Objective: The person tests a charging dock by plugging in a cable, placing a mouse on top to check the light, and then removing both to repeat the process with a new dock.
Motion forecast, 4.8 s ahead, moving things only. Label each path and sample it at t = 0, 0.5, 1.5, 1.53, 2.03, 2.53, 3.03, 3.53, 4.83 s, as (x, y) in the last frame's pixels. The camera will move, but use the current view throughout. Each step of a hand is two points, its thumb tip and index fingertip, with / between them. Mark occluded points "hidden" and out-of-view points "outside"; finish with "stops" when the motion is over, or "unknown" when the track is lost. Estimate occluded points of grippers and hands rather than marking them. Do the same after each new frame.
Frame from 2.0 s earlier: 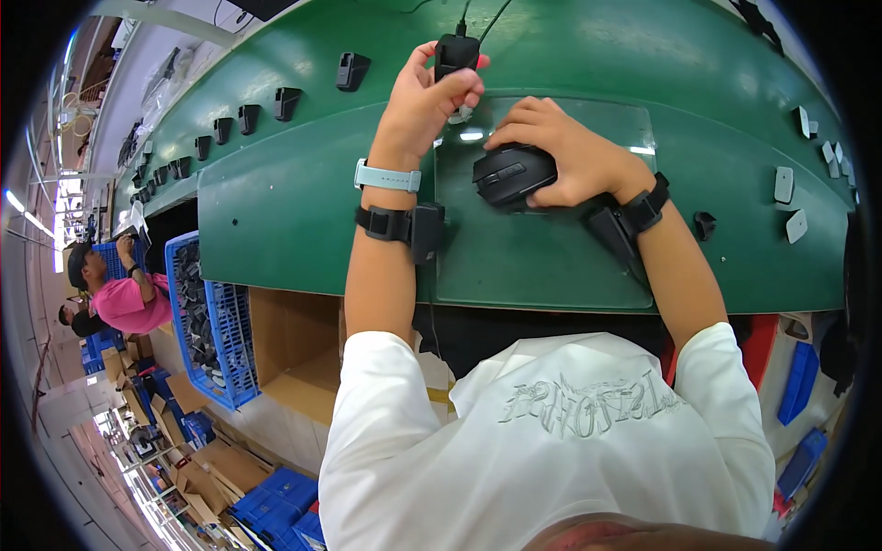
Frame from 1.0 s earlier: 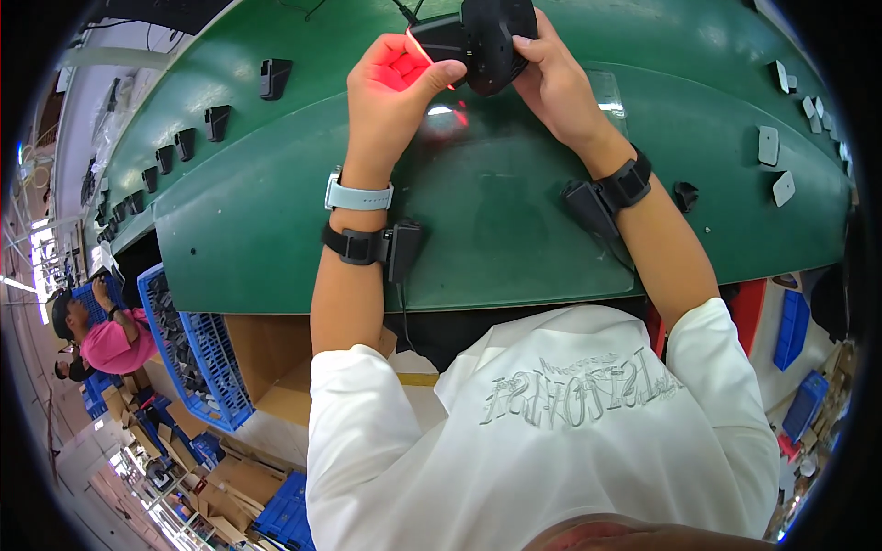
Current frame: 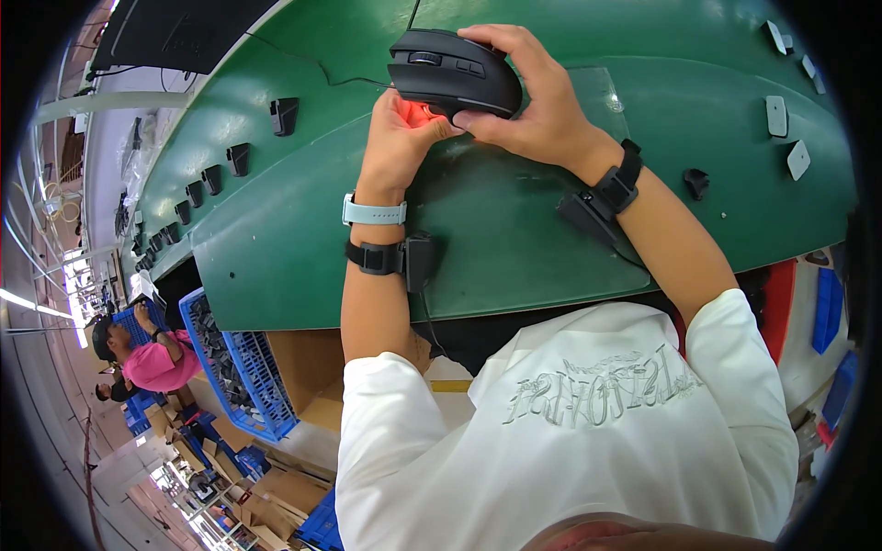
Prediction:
black wireless mouse: (455, 74) (462, 155) (473, 177) stops
black charging cable: (345, 80) (363, 19) (425, 34) (424, 34) (430, 46) (420, 48) (436, 38) (451, 3) (439, 34)
black charging dock with white base: (438, 110) (371, 77) (426, 100) (427, 100) (426, 102) (421, 107) (307, 108) (286, 120) (286, 120)
black charging dock with white base: (776, 116) (776, 116) (776, 116) (776, 116) (776, 116) (776, 116) (776, 116) (776, 116) (410, 99)
left hand: (460, 120)/(441, 85) (381, 77)/(348, 55) (447, 111)/(431, 90) (448, 112)/(431, 91) (448, 118)/(432, 93) (448, 125)/(433, 89) (302, 90)/(300, 98) (743, 111)/(738, 72) (400, 124)/(421, 66)
right hand: (466, 115)/(465, 33) (496, 167)/(448, 127) (474, 90)/(459, 70) (475, 90)/(461, 71) (476, 94)/(464, 81) (464, 96)/(455, 86) (457, 71)/(459, 69) (479, 99)/(458, 89) (460, 84)/(461, 86)

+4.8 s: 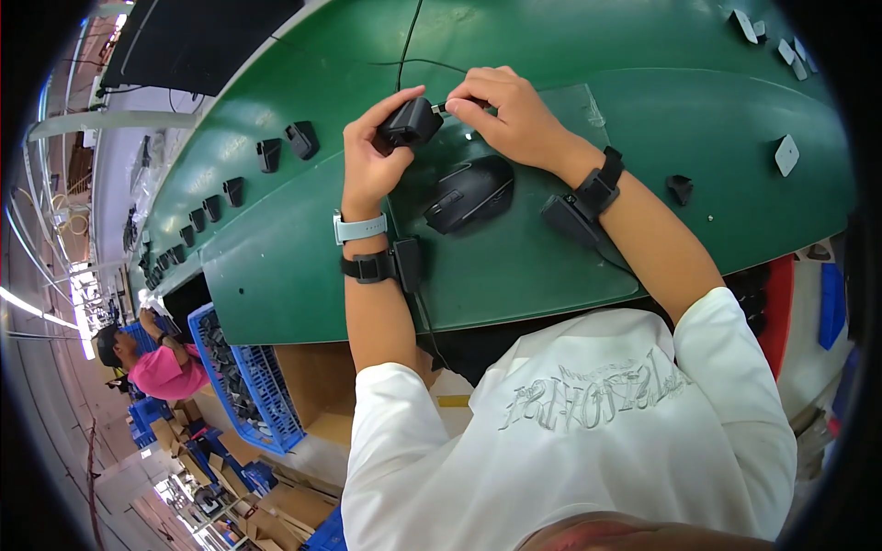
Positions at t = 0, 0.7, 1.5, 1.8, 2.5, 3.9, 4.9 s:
black wireless mouse: (469, 194) (469, 194) (464, 91) (470, 64) (447, 100) (464, 192) (476, 191)
black charging cable: (434, 62) (424, 63) (334, 54) (345, 55) (351, 109) (419, 40) (433, 59)
black charging dock with white base: (411, 123) (422, 124) (384, 91) (417, 93) (433, 132) (395, 109) (422, 120)
left hand: (401, 146)/(420, 92) (417, 144)/(435, 99) (357, 96)/(386, 74) (408, 97)/(411, 81) (470, 138)/(453, 100) (415, 113)/(390, 94) (438, 131)/(423, 107)
right hand: (455, 108)/(456, 109) (459, 112)/(458, 113) (482, 91)/(451, 59) (485, 59)/(468, 38) (444, 149)/(453, 59) (472, 189)/(453, 152) (462, 110)/(456, 98)

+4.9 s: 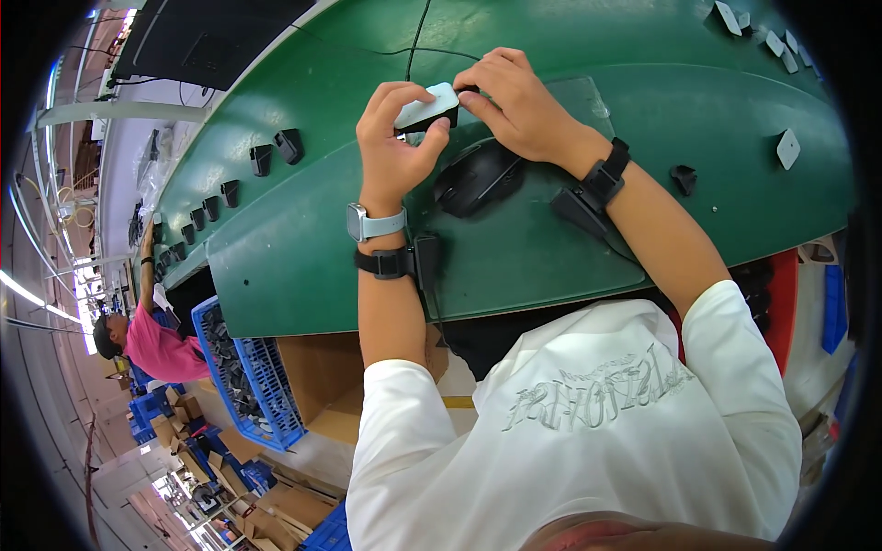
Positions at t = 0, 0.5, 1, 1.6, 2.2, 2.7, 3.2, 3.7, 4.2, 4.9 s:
black wireless mouse: (478, 178) (478, 178) (478, 178) (478, 178) (478, 178) (478, 178) (478, 178) (478, 178) (478, 178) (466, 77)
black charging cable: (438, 51) (438, 56) (433, 58) (450, 61) (418, 32) (446, 87) (438, 55) (428, 59) (425, 59) (329, 58)
black charging dock with white base: (427, 107) (427, 108) (430, 104) (321, 128) (305, 136) stops
black charging dock with white base: (787, 149) (787, 149) (787, 149) (787, 149) (682, 70) (480, 16) (415, 121) (423, 119) (429, 118) (392, 85)
left hand: (443, 121)/(429, 97) (439, 121)/(425, 95) (436, 130)/(430, 94) (308, 119)/(300, 129) (784, 165)/(785, 127) (460, 1)/outside (397, 102)/(413, 104) (407, 97)/(418, 103) (412, 96)/(429, 102) (378, 93)/(383, 74)
right hand: (466, 100)/(460, 89) (469, 104)/(462, 91) (464, 102)/(460, 95) (439, 106)/(439, 99) (425, 120)/(423, 123) (453, 96)/(452, 88) (457, 103)/(459, 101) (460, 108)/(461, 102) (464, 101)/(460, 93) (475, 84)/(450, 47)

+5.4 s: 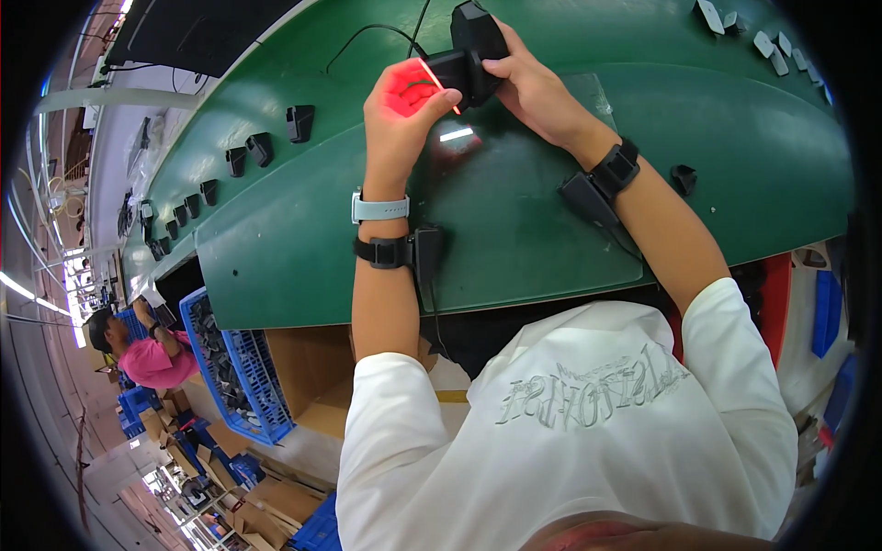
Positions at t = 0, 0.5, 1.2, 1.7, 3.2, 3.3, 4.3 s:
black wireless mouse: (478, 50) (458, 74) (472, 158) (480, 172) stops
black charging cable: (375, 26) (369, 70) (403, 17) (454, 23) (483, 10) (498, 6) (433, 24)
black charging dock with white base: (445, 77) (437, 108) (396, 82) (425, 96) (390, 107) (388, 110) (291, 124)
left hand: (454, 92)/(428, 63) (465, 117)/(446, 76) (407, 78)/(393, 65) (441, 103)/(428, 82) (426, 122)/(418, 90) (420, 126)/(412, 94) (714, 31)/outside
right hand: (486, 55)/(469, 23) (461, 113)/(462, 36) (498, 160)/(451, 132) (478, 84)/(475, 61) (454, 100)/(453, 88) (444, 107)/(444, 92) (482, 94)/(479, 95)

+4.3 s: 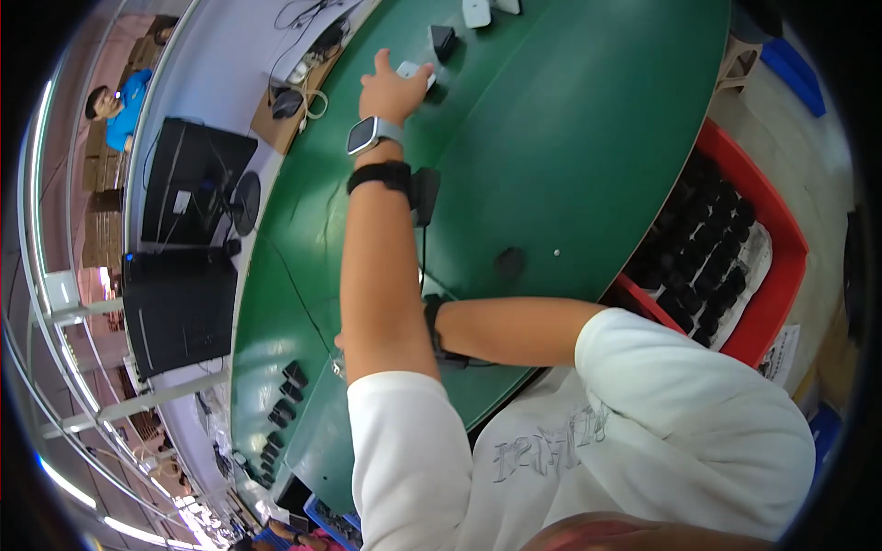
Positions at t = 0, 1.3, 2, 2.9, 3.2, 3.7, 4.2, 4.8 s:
black wireless mouse: (379, 388) (379, 388) (379, 388) (316, 339) (314, 345) (308, 366) (306, 372) (365, 409)
black charging cable: (300, 296) (306, 331) (305, 332) (269, 353) (272, 356) (291, 366) (293, 370) (292, 320)
black charging dock with white base: (416, 74) (311, 394) (319, 384) (302, 375) (304, 371) (324, 369) (322, 376) (309, 376)
left hand: (428, 67)/(382, 54) (317, 381)/(319, 350) (318, 372)/(323, 352) (296, 366)/(304, 354) (305, 362)/(304, 358) (346, 356)/(318, 338) (340, 359)/(317, 339) (323, 350)/(312, 351)
right hand: (367, 305)/(364, 311) (339, 349)/(340, 344) (339, 347)/(344, 341) (324, 319)/(308, 306) (321, 325)/(305, 309) (335, 361)/(304, 322) (336, 369)/(303, 333) (373, 381)/(347, 370)

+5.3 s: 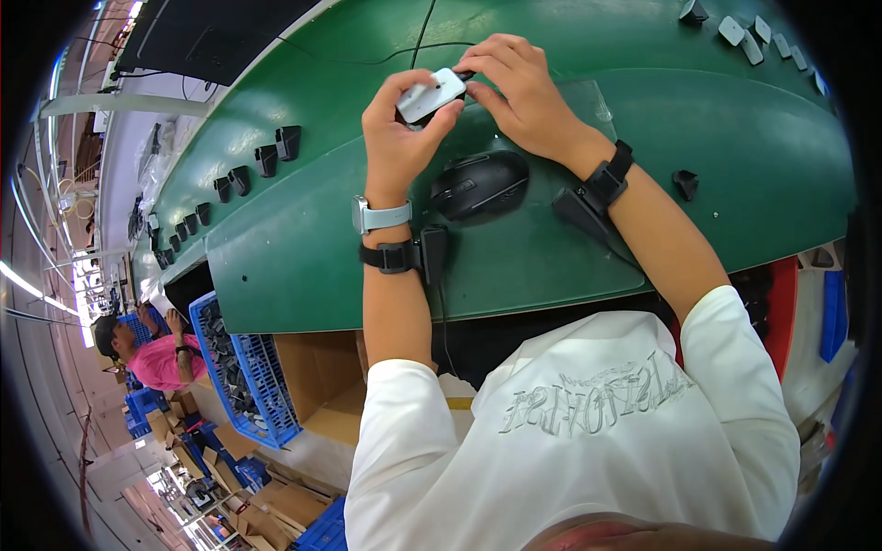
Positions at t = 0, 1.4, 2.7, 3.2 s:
black charging dock with white base: (431, 96) (453, 99) (429, 95) (427, 92)
left hand: (460, 105)/(433, 75) (480, 118)/(459, 74) (447, 95)/(429, 68) (436, 89)/(425, 70)
right hand: (474, 88)/(463, 68) (477, 98)/(469, 69) (468, 99)/(460, 67) (461, 106)/(460, 78)

